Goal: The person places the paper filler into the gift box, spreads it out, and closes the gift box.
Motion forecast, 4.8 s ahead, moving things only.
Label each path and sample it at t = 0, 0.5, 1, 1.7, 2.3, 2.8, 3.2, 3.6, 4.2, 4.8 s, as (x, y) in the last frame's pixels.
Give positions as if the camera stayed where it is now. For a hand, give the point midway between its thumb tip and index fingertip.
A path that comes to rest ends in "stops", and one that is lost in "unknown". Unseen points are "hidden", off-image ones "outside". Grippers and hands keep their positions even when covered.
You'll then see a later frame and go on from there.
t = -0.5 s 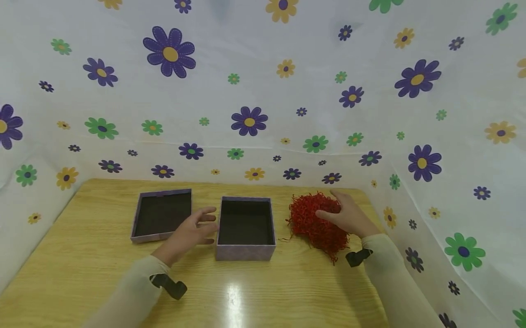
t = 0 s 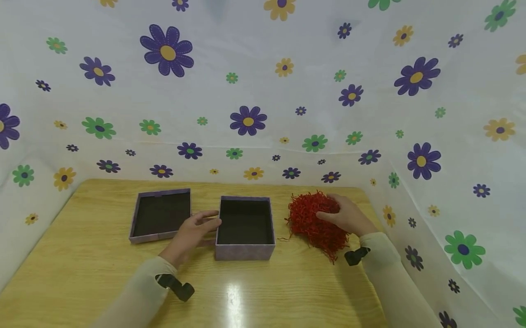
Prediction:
clump of red shredded paper: (320, 216) (318, 217) (316, 217) (320, 208) (329, 193) (334, 184) (335, 176) (332, 171) (325, 163) (313, 161)
right hand: (321, 203) (317, 206) (319, 212) (326, 200) (335, 187) (341, 177) (343, 169) (340, 165) (334, 155) (322, 153)

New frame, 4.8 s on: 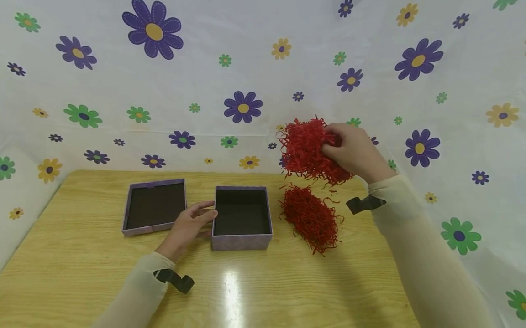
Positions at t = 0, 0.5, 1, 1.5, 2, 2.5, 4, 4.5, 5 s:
clump of red shredded paper: (311, 150) (291, 154) (267, 166) (244, 187) (241, 200) (237, 208) (237, 217) stops
right hand: (321, 142) (302, 145) (280, 157) (255, 177) (250, 191) (243, 199) (239, 210) (230, 212) (228, 215)

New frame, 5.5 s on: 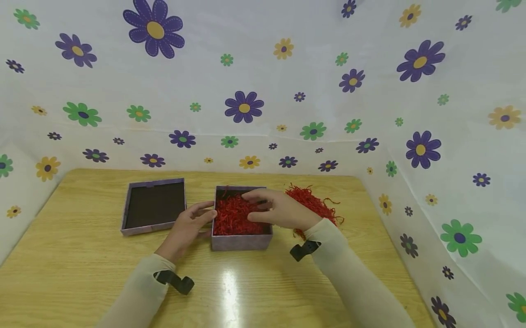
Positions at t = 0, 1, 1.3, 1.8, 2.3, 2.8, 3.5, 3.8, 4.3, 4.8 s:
clump of red shredded paper: (311, 207) (311, 207) (315, 218) (310, 213) (299, 208) (298, 211) (324, 185) (331, 178) (336, 170) (323, 172)
right hand: (248, 205) (316, 209) (311, 211) (307, 208) (295, 212) (291, 218) (314, 191) (321, 184) (324, 176) (311, 177)

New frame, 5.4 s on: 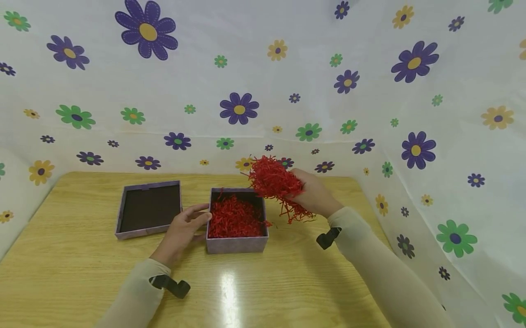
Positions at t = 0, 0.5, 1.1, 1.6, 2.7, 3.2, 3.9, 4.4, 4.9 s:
clump of red shredded paper: (276, 182) (253, 188) (236, 200) (231, 207) (226, 211) (229, 214) (224, 215) (226, 212) (223, 217)
right hand: (281, 188) (259, 194) (243, 202) (239, 211) (233, 216) (241, 210) (231, 220) (230, 204) (219, 211)

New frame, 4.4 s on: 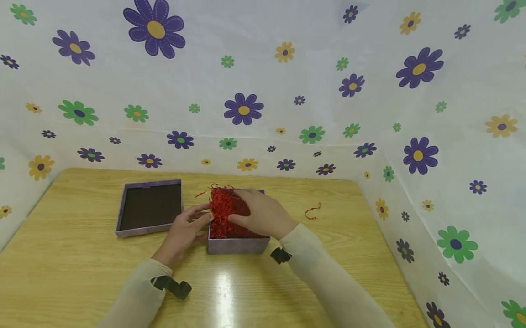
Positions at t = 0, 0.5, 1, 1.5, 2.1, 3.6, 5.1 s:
right hand: (233, 204) (221, 211) (224, 219) (239, 206) (257, 212) (267, 196) (311, 216)

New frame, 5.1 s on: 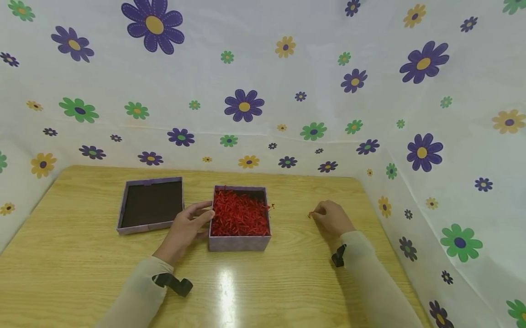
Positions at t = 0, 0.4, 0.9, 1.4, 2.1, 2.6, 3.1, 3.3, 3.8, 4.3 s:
clump of red shredded paper: (239, 215) (239, 215) (239, 215) (239, 215) (239, 215) (231, 214) (228, 213) (227, 212) (227, 213) (235, 214)
single red paper strand: (311, 214) (311, 208) (284, 204) hidden hidden hidden hidden hidden hidden hidden
right hand: (313, 214) (313, 209) (286, 204) (249, 208) (240, 210) (237, 208) (228, 216) (228, 218) (230, 212) (248, 200)

